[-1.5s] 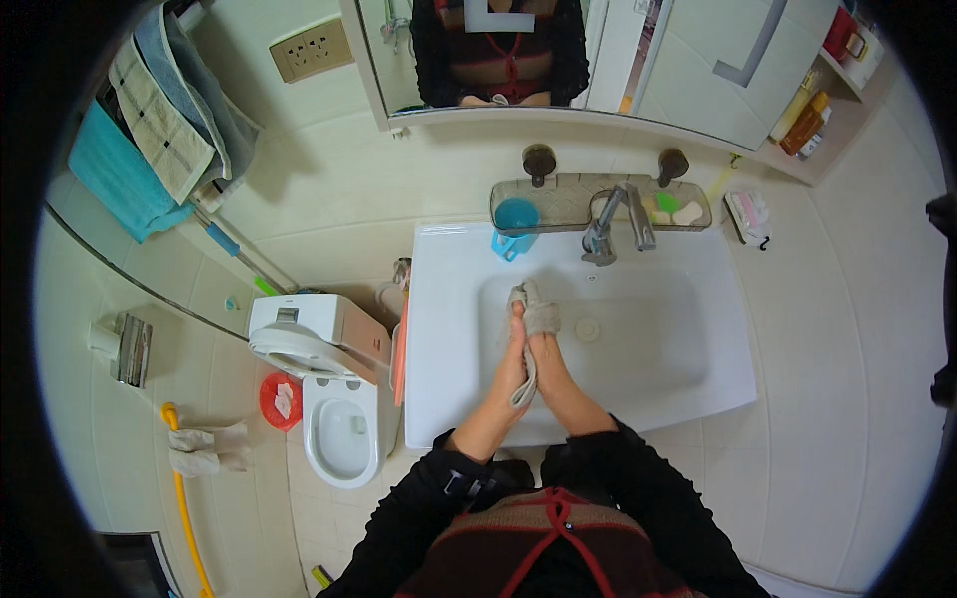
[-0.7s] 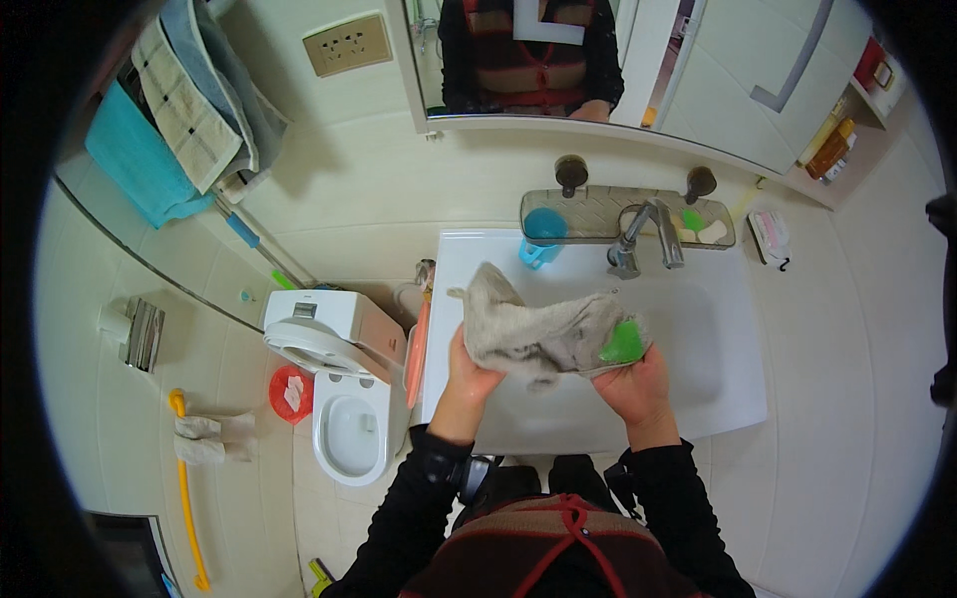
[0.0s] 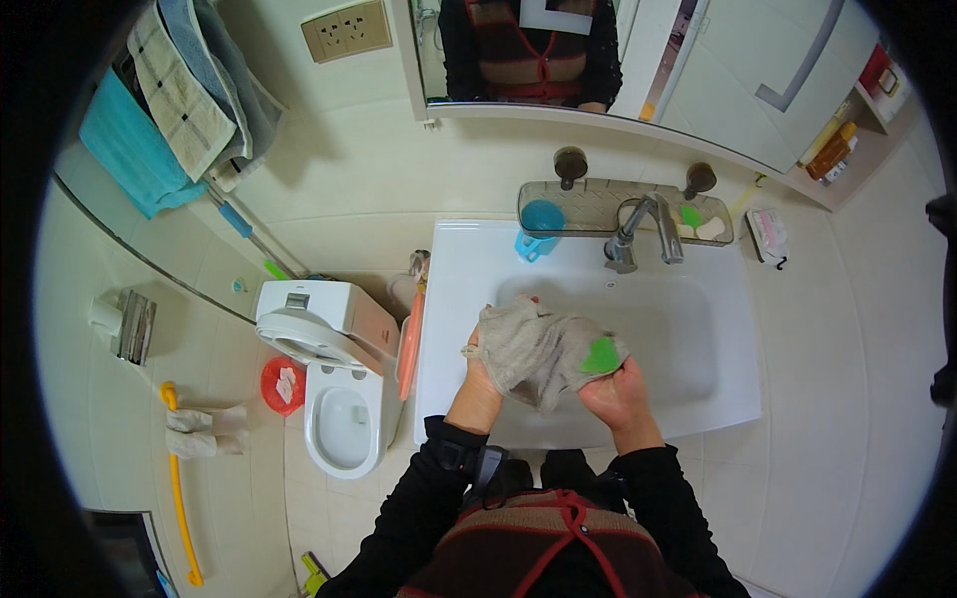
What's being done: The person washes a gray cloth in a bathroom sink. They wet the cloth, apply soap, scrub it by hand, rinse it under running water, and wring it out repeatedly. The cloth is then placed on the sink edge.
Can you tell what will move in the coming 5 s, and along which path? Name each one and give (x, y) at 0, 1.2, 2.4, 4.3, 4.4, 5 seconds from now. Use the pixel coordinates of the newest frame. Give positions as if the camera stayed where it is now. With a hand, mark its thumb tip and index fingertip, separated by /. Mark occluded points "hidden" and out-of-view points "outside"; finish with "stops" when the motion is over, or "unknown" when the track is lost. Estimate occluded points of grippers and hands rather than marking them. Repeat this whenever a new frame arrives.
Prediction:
gray cloth: (538, 354) (548, 336) (554, 348) (532, 356) (535, 356) (510, 332)
green soap piece: (601, 356) (523, 356) (473, 353) (477, 361) (485, 362) (507, 359)
left hand: (488, 311)/(522, 297) (518, 317)/(544, 301) (465, 325)/(492, 303) (467, 335)/(496, 321) (473, 334)/(502, 320) (512, 321)/(533, 307)
right hand: (612, 342)/(587, 326) (537, 344)/(536, 322) (630, 341)/(600, 327) (575, 338)/(544, 327) (573, 338)/(541, 327) (521, 340)/(522, 306)

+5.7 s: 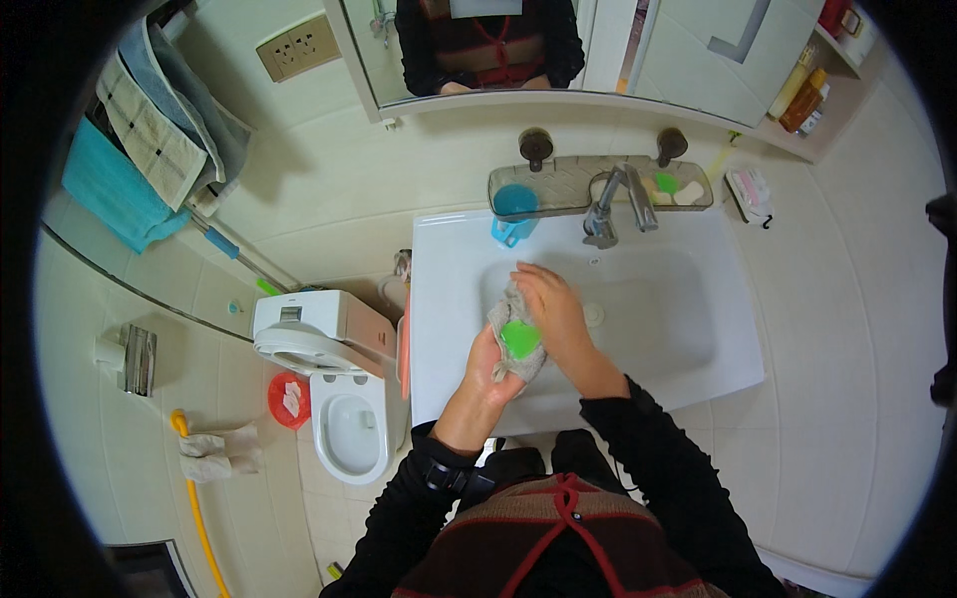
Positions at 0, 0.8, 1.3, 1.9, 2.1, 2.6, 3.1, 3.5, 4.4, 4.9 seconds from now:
gray cloth: (513, 326) (522, 313) (511, 286) (477, 281) (490, 286) (526, 320) (536, 303) (537, 297) (601, 303) (577, 258)
green soap piece: (519, 338) (477, 323) (459, 297) (472, 294) (501, 300) (606, 287) (619, 302) (641, 279) (658, 267) (662, 288)
left hand: (504, 307)/(528, 296) (460, 291)/(490, 268) (442, 270)/(473, 243) (450, 260)/(480, 235) (457, 263)/(506, 251) (507, 273)/(542, 263) (531, 245)/(567, 245) (494, 230)/(519, 230) (578, 269)/(582, 260) (512, 211)/(555, 199)
right hand: (523, 290)/(516, 275) (599, 277)/(586, 274) (580, 283)/(578, 245) (519, 321)/(529, 283) (498, 320)/(496, 278) (595, 274)/(582, 266) (605, 277)/(593, 274) (619, 278)/(618, 279) (647, 231)/(618, 236) (653, 251)/(631, 261)

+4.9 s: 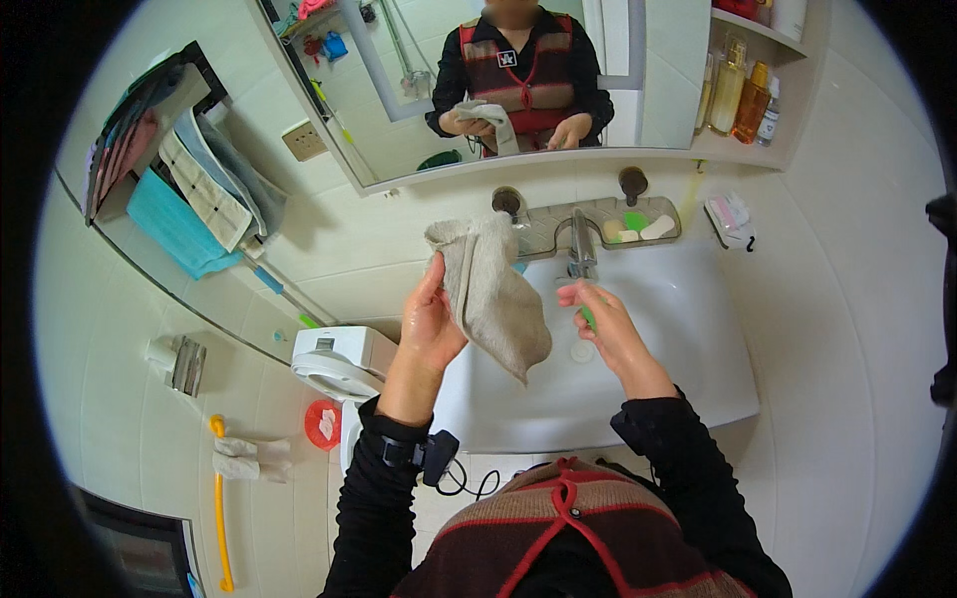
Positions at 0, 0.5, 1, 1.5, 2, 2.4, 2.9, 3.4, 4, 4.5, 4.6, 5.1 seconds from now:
gray cloth: (490, 292) (521, 364) (525, 359) (518, 341) (493, 326) (489, 320) (527, 335) (533, 337) (541, 336) (532, 340) (551, 351) (527, 337)
green soap piece: (588, 315) (610, 303) (626, 294) (637, 287) (632, 222) stops
left hand: (435, 259)/(471, 248) (497, 294)/(522, 281) (505, 311)/(535, 302) (458, 307)/(495, 292) (441, 307)/(476, 288) (414, 303)/(441, 281) (511, 330)/(528, 323) (551, 342)/(559, 334) (543, 339)/(556, 334) (540, 346)/(555, 341) (543, 347)/(558, 340) (515, 315)/(531, 318)
right hand: (578, 283)/(562, 294) (493, 296)/(486, 288) (518, 279)/(516, 291) (642, 266)/(637, 271) (631, 254)/(628, 250) (569, 330)/(550, 337) (516, 362)/(524, 349) (547, 342)/(560, 327) (551, 342)/(555, 330) (554, 337)/(561, 323) (569, 324)/(572, 313) (570, 353)/(588, 315)

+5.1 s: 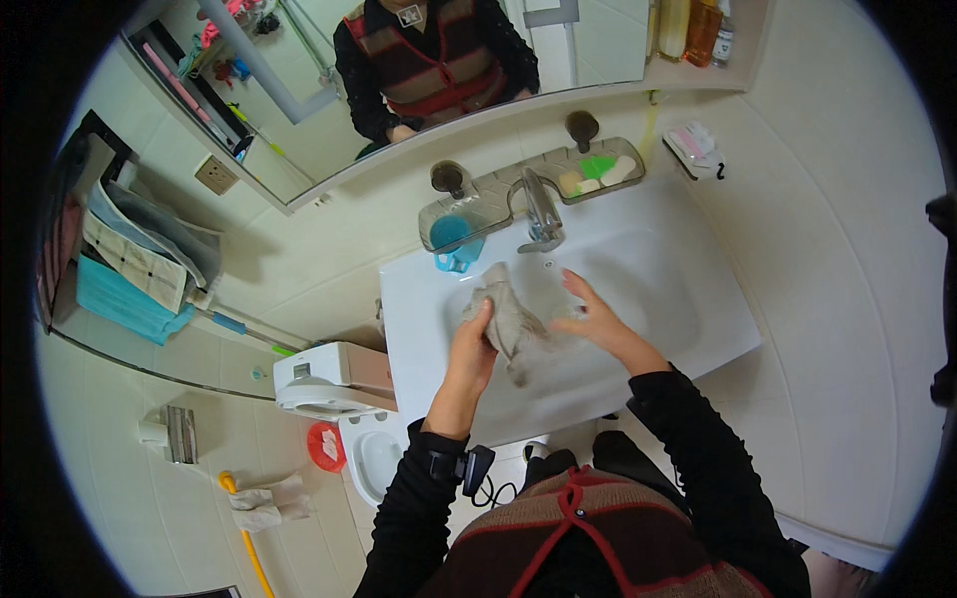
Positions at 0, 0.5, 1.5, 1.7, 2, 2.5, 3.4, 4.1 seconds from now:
gray cloth: (505, 318) (533, 313) (537, 321) (538, 318) (550, 325) (522, 316) (531, 333) (470, 333)
left hand: (487, 299)/(506, 296) (510, 315)/(545, 328) (535, 307)/(551, 299) (539, 305)/(557, 304) (513, 303)/(552, 301) (490, 304)/(533, 298) (503, 303)/(528, 304) (445, 299)/(469, 308)
right hand: (556, 324)/(567, 278) (523, 320)/(521, 303) (547, 308)/(553, 296) (547, 316)/(558, 297) (572, 297)/(574, 290) (534, 330)/(532, 311) (552, 314)/(557, 307) (603, 288)/(600, 285)

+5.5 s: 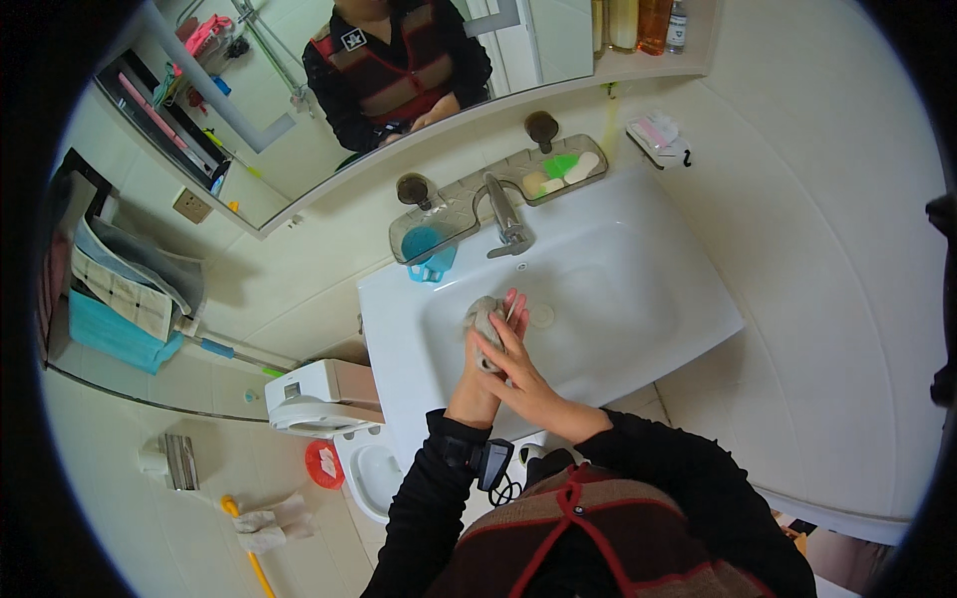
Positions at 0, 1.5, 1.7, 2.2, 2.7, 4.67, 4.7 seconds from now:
gray cloth: (484, 323) (512, 320) (507, 321) (511, 339) (482, 330) (520, 320) (519, 322)
left hand: (475, 315)/(507, 299) (506, 322)/(517, 311) (504, 314)/(518, 305) (523, 350)/(527, 333) (483, 329)/(498, 327) (497, 334)/(490, 325) (496, 335)/(489, 325)
right hand: (483, 371)/(474, 337) (495, 325)/(507, 303) (510, 315)/(523, 298) (530, 298)/(518, 315) (477, 338)/(490, 335) (542, 281)/(541, 288) (545, 278)/(546, 283)

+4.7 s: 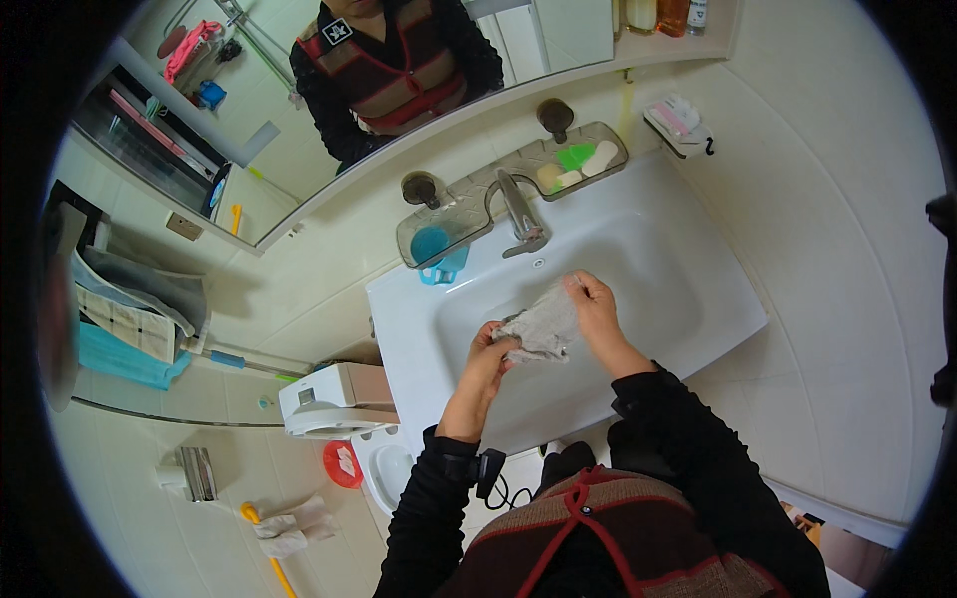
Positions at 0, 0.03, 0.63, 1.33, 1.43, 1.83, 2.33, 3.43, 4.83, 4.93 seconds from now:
gray cloth: (541, 324) (541, 326) (543, 320) (515, 326) (515, 327) (534, 326) (535, 345) (564, 329) (561, 318) (564, 321)
left hand: (517, 339)/(510, 329) (517, 340)/(510, 329) (530, 332)/(528, 324) (487, 323)/(504, 323) (512, 335)/(532, 337) (531, 332)/(545, 328) (525, 338)/(544, 329) (559, 349)/(550, 318) (511, 336)/(506, 348) (522, 331)/(522, 342)
right hand: (565, 283)/(563, 289) (567, 280)/(568, 285) (542, 276)/(542, 276) (520, 322)/(525, 303) (499, 345)/(511, 326) (525, 322)/(535, 315) (501, 354)/(513, 339) (535, 303)/(525, 304) (598, 318)/(589, 313) (598, 323)/(592, 318)

